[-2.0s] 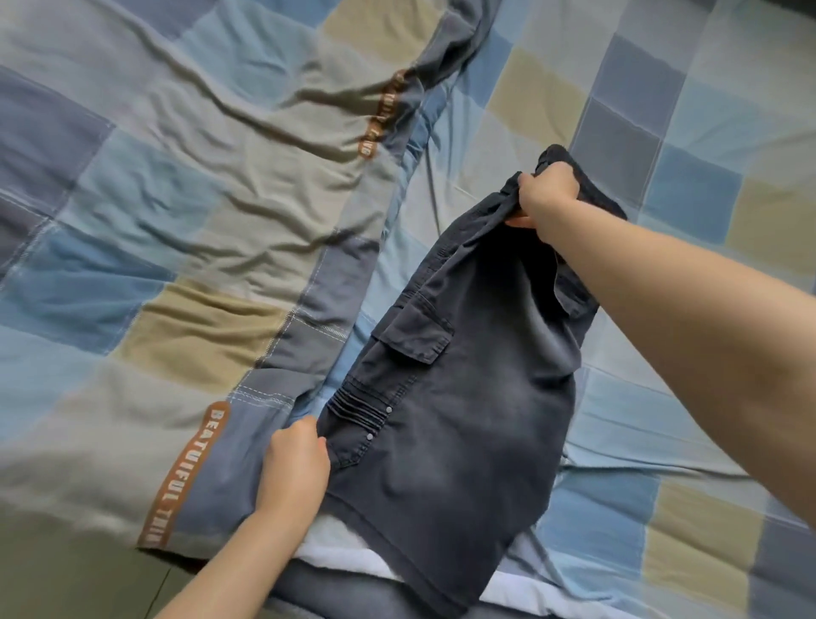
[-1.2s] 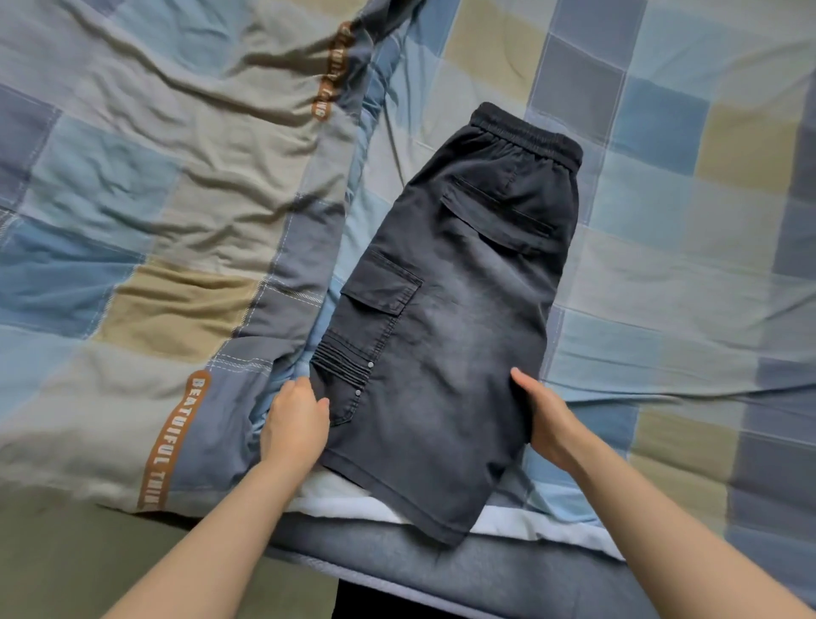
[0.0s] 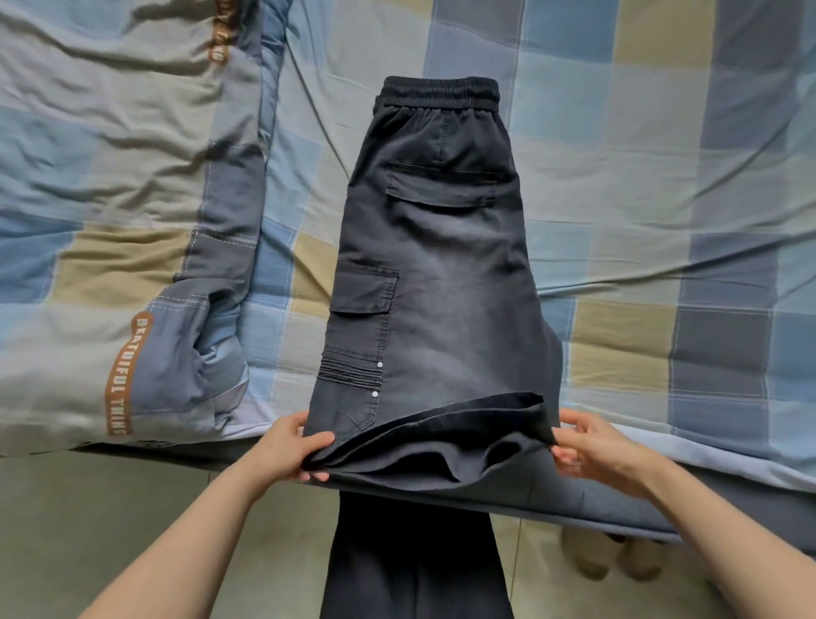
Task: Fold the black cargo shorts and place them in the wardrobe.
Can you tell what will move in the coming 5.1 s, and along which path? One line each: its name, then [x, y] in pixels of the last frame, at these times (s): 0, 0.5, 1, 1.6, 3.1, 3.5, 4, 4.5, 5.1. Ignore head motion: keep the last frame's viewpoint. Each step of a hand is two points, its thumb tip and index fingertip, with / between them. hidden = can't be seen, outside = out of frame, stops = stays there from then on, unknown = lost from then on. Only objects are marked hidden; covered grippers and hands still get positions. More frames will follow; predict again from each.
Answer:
black cargo shorts: [436, 287] [439, 288] [441, 288] [437, 285] [427, 283] [428, 281] [432, 247] stops
left hand: [334, 440]/[333, 435] [329, 445]/[319, 436] [349, 425]/[338, 383] [553, 413]/[505, 366] [322, 371]/[371, 368] [333, 370]/[370, 367] [352, 312]/[359, 330] [342, 355]/[344, 349] [342, 302]/[386, 303]
right hand: [533, 435]/[534, 430] [498, 441]/[504, 433] [562, 438]/[567, 449] [524, 339]/[534, 352] [488, 399]/[451, 384] [483, 386]/[460, 386] [498, 332]/[485, 352] [510, 368]/[511, 374] [502, 321]/[467, 310]

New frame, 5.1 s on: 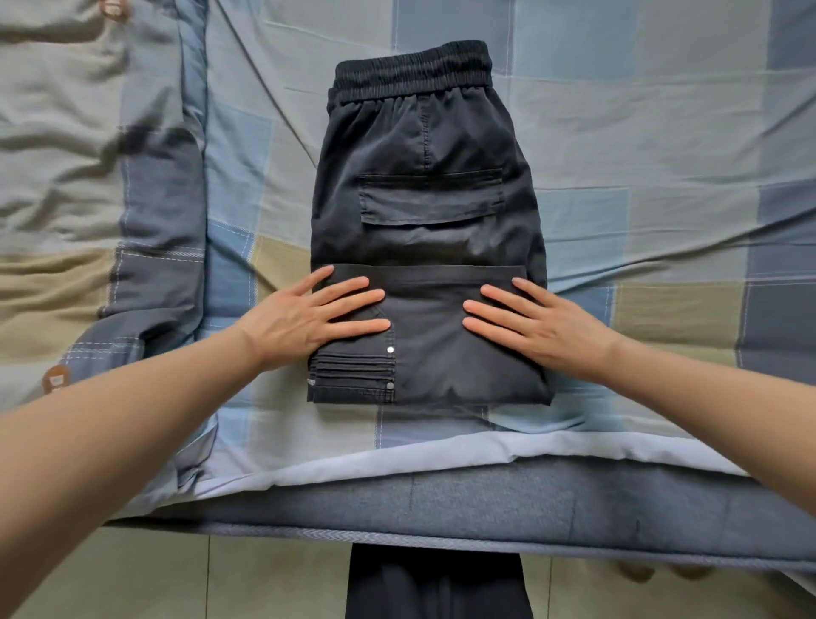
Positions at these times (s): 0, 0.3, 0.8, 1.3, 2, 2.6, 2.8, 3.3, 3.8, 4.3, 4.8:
black cargo shorts: [427, 240] [427, 239] [442, 426] [423, 358] [430, 355] outside hidden hidden hidden hidden hidden
left hand: [320, 319]/[375, 314] [315, 315]/[372, 308] [328, 510]/[389, 486] [325, 370]/[335, 364] [334, 354]/[327, 354] unknown
right hand: [522, 324]/[476, 313] [531, 316]/[483, 311] [601, 472]/[514, 477] [518, 318]/[515, 336] [529, 319]/[542, 304] outside unknown

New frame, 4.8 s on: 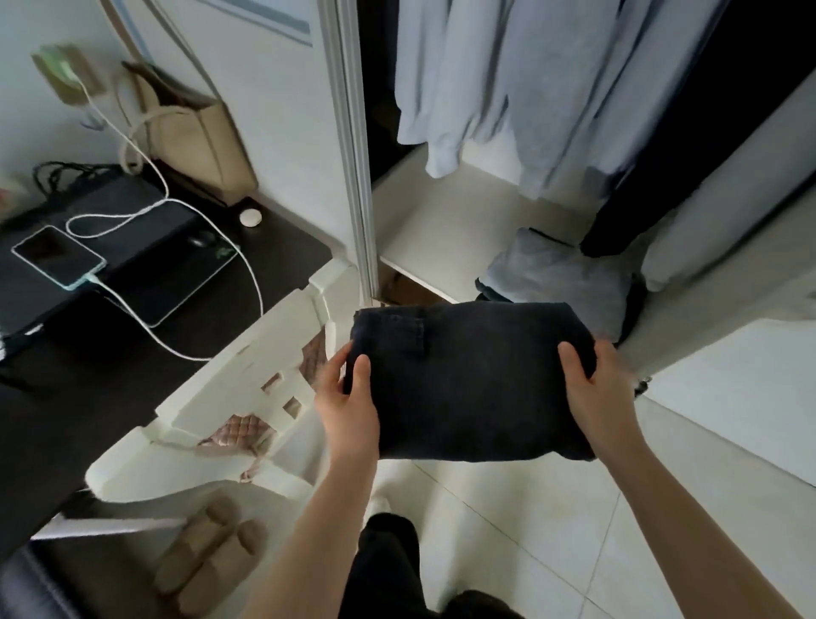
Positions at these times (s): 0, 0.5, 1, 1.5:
black cargo shorts: [469, 382] [526, 301] [571, 270] [563, 268]
left hand: [358, 357]/[356, 341] [452, 261]/[455, 248] [514, 269]/[510, 237] [511, 270]/[510, 244]
right hand: [568, 343]/[572, 343] [601, 307]/[616, 306] [627, 285]/[656, 294] [600, 307]/[634, 309]

